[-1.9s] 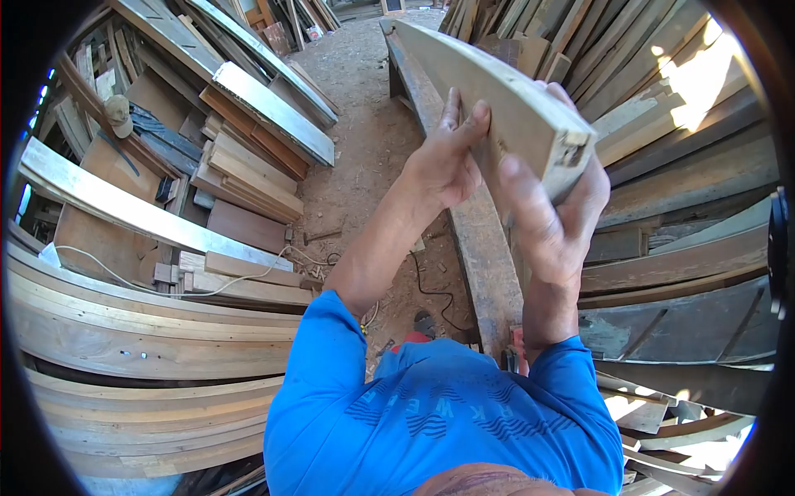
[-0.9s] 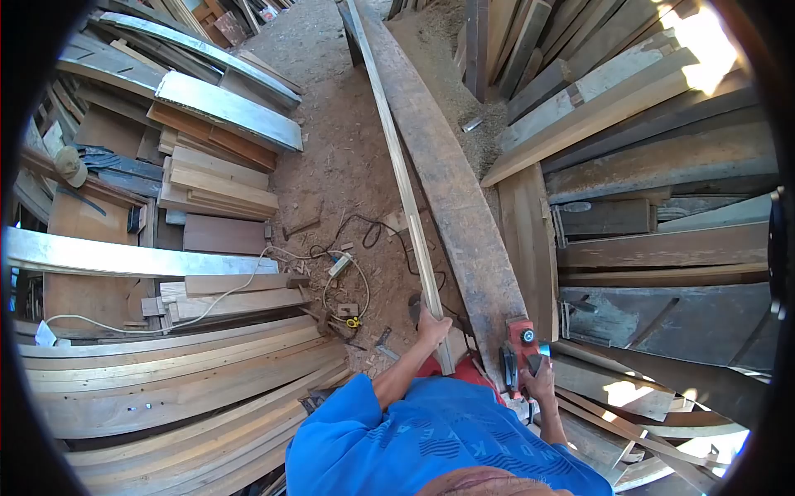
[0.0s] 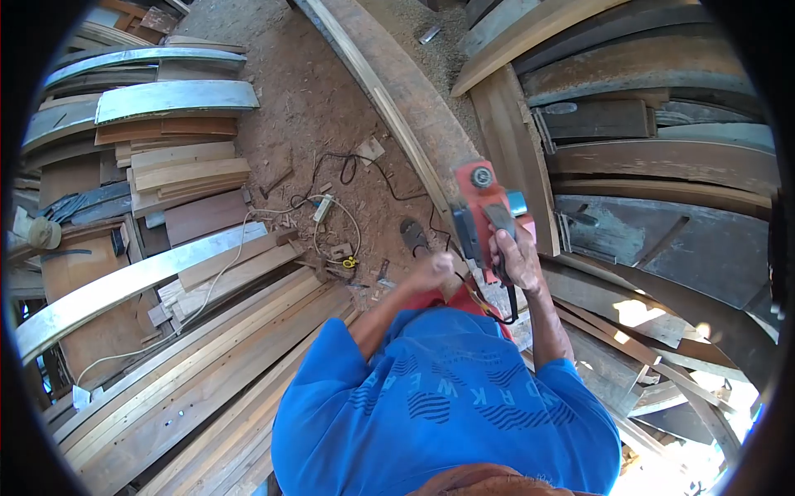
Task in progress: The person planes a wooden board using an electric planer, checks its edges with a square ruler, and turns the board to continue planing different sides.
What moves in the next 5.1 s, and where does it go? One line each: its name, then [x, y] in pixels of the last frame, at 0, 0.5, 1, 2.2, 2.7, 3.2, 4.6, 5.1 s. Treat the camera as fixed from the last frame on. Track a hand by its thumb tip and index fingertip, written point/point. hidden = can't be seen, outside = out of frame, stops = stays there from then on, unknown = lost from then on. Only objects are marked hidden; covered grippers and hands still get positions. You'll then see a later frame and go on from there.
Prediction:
red electric planer: [489, 221] [444, 193] [353, 59] [439, 186] [433, 160] [377, 93] [420, 167] [327, 36]
black power cord with taped section: [478, 298] [469, 301] [413, 200] [440, 298] [431, 274] [405, 205] [396, 250] [388, 177]
left hand: [449, 274]/[454, 264] [454, 298]/[453, 293] [407, 241]/[403, 238] [422, 291]/[420, 282] [408, 273]/[401, 262] [401, 185]/[408, 183] [296, 204]/[318, 190] [326, 157]/[337, 160]
right hand: [500, 230]/[492, 231] [447, 202]/[454, 215] [348, 39]/[358, 56] [441, 193]/[441, 181] [435, 156]/[436, 173] [379, 91]/[385, 106] [422, 175]/[428, 189] [335, 34]/[339, 46]

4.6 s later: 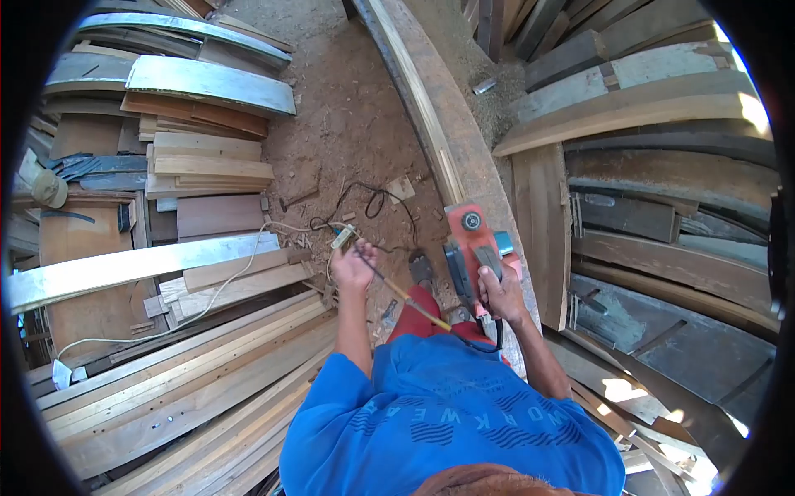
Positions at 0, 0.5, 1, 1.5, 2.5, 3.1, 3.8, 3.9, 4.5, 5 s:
long pale wooden board: [430, 126] [430, 126] [399, 59] [399, 56] [412, 86] [457, 168] [476, 222] [491, 248] [583, 479] outside
red electric planer: [481, 258] [419, 96] [375, 5] [416, 80] [483, 125] [556, 348] [527, 363] [532, 375] [548, 472] [548, 472]
black power cord with taped section: [420, 308] [420, 225] [404, 91] [407, 122] [440, 196] [503, 356] hidden hidden hidden hidden
left hand: [334, 247]/[360, 239] [368, 200]/[378, 204] [462, 193]/[434, 168] [463, 195]/[454, 186] [468, 249]/[462, 225] [495, 274]/[475, 266] [487, 344]/[498, 313] [494, 369]/[512, 332] [457, 463]/[564, 394] outside
right hand: [482, 268]/[482, 279] [421, 86]/[422, 101] outside/[377, 0] [414, 71]/[416, 86] [498, 112]/[492, 126] [561, 353]/[556, 364] [533, 372]/[541, 367] [541, 370]/[552, 356] outside/[612, 449] unknown

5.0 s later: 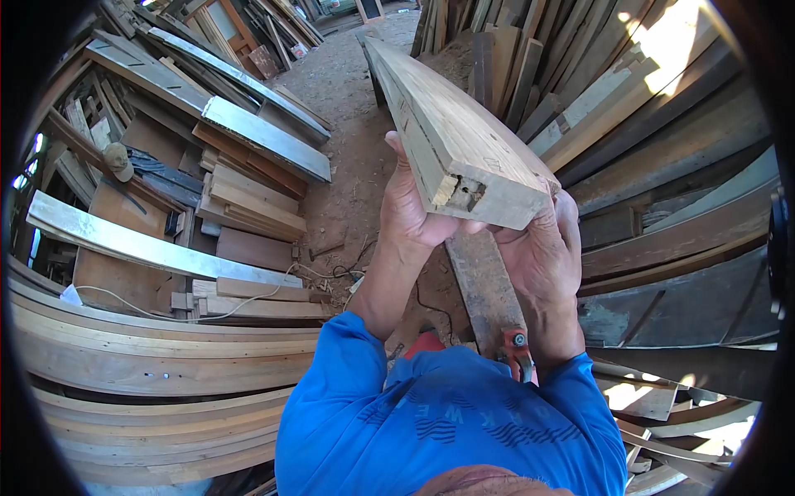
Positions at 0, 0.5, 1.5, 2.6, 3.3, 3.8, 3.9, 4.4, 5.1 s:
long pale wooden board: [453, 130] [451, 134] [435, 225] [449, 234] [453, 246] [453, 246] [452, 245] [460, 261] [444, 232]
red electric planer: [518, 353] [518, 353] [518, 353] [515, 341] [512, 322] [483, 313] [477, 299] [455, 228] [525, 362]
black power cord with taped section: hidden hidden hidden [462, 316] [474, 334] [446, 286] [444, 285] [476, 324] [478, 357]
left hand: [385, 138]/[455, 120] [379, 148]/[452, 126] [461, 281]/[451, 266] [472, 256]/[446, 245] [456, 310]/[456, 309] [451, 304]/[465, 307] [451, 307]/[466, 308] [453, 303]/[462, 311] [467, 306]/[468, 295]
right hand: [542, 184]/[500, 163] [540, 197]/[503, 180] [479, 337]/[490, 307] [521, 342]/[534, 334] [512, 342]/[514, 347] [486, 334]/[490, 335] [480, 317]/[485, 319] [459, 220]/[459, 234] [526, 367]/[525, 376]

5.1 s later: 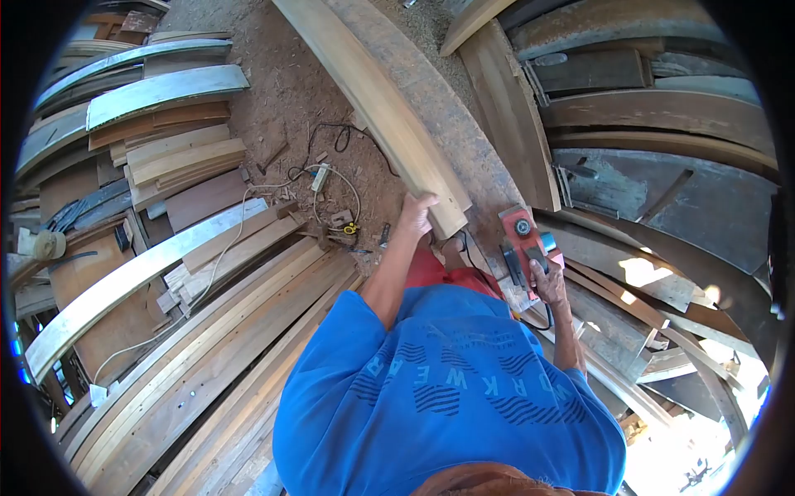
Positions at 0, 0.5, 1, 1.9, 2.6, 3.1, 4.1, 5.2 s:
long pale wooden board: [379, 109] [370, 134] [370, 130] [337, 77] [313, 3] [327, 142] [355, 69] [387, 108]
black power cord with taped section: [470, 254] hidden hidden hidden hidden hidden [407, 186] [407, 186]
left hand: [439, 198]/[437, 179] [426, 254]/[447, 220] [434, 280]/[456, 241] [162, 437]/[283, 210] unknown
right hand: [531, 261]/[531, 268] [529, 269]/[536, 269] [468, 245]/[461, 234] unknown

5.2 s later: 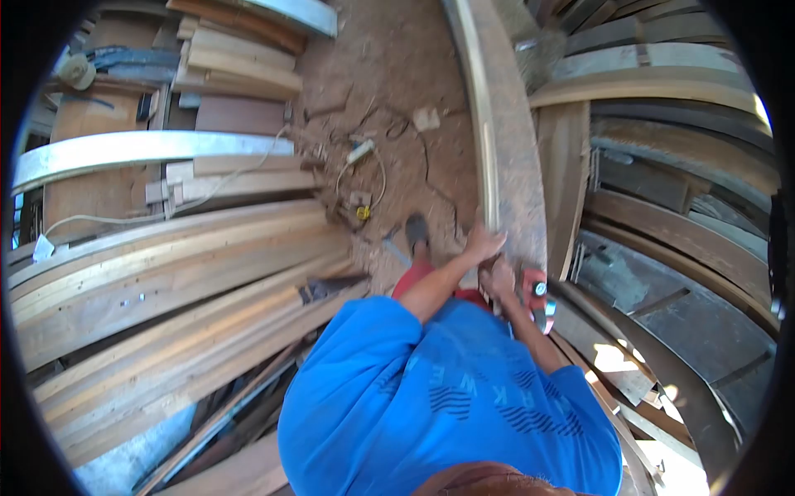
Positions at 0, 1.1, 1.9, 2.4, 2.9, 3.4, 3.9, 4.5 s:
long pale wooden board: [484, 124] [487, 128] [499, 142] [527, 201] [499, 135] [480, 110] [482, 109] [396, 127]
metal square ruler with black handle: [394, 243] [394, 243] [397, 245] [399, 260] [364, 236] [412, 105] [521, 175] [541, 124]
left hand: [504, 238]/[477, 215] [404, 231]/[397, 227] [390, 235]/[384, 232] [394, 236]/[392, 230] [365, 219]/[363, 220] [377, 151]/[390, 143] [492, 230]/[468, 208] [375, 233]/[387, 228]
right hand: [482, 271]/[496, 263] [482, 199]/[506, 193] [484, 199]/[500, 192] [508, 224]/[524, 214] [482, 197]/[505, 192] [470, 190]/[498, 171] [562, 223]/[546, 215] [567, 187]/[563, 178]

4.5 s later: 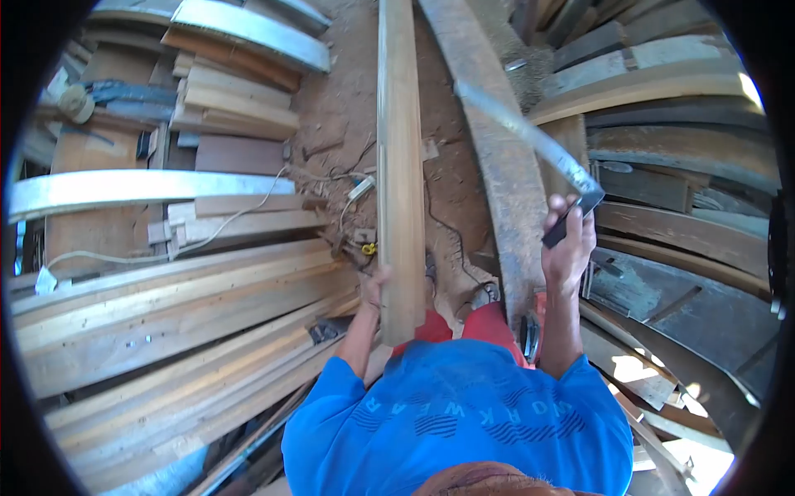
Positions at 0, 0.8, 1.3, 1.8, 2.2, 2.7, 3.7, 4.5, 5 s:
long pale wooden board: [399, 161] [369, 175] [371, 175] [356, 195] [360, 197] [364, 196] [366, 175] [340, 140] [341, 153]
metal square ruler with black handle: [543, 145] [328, 154] [330, 154] [373, 152] [435, 239] [429, 239] [431, 241] [467, 200] [432, 235]
left hand: [385, 271]/[397, 265] [369, 298]/[392, 289] [374, 299]/[384, 268] [337, 291]/[369, 282] [348, 282]/[332, 244] [350, 284]/[337, 246] [349, 282]/[338, 245] [318, 285]/[327, 261] [320, 289]/[332, 260]
right hand: [577, 207]/[572, 199] [384, 158]/[387, 152] [396, 155]/[388, 148] [441, 180]/[436, 180] [493, 255]/[488, 259] [483, 253]/[480, 260] [480, 254]/[479, 261] [461, 232]/[468, 228] [432, 250]/[439, 246]

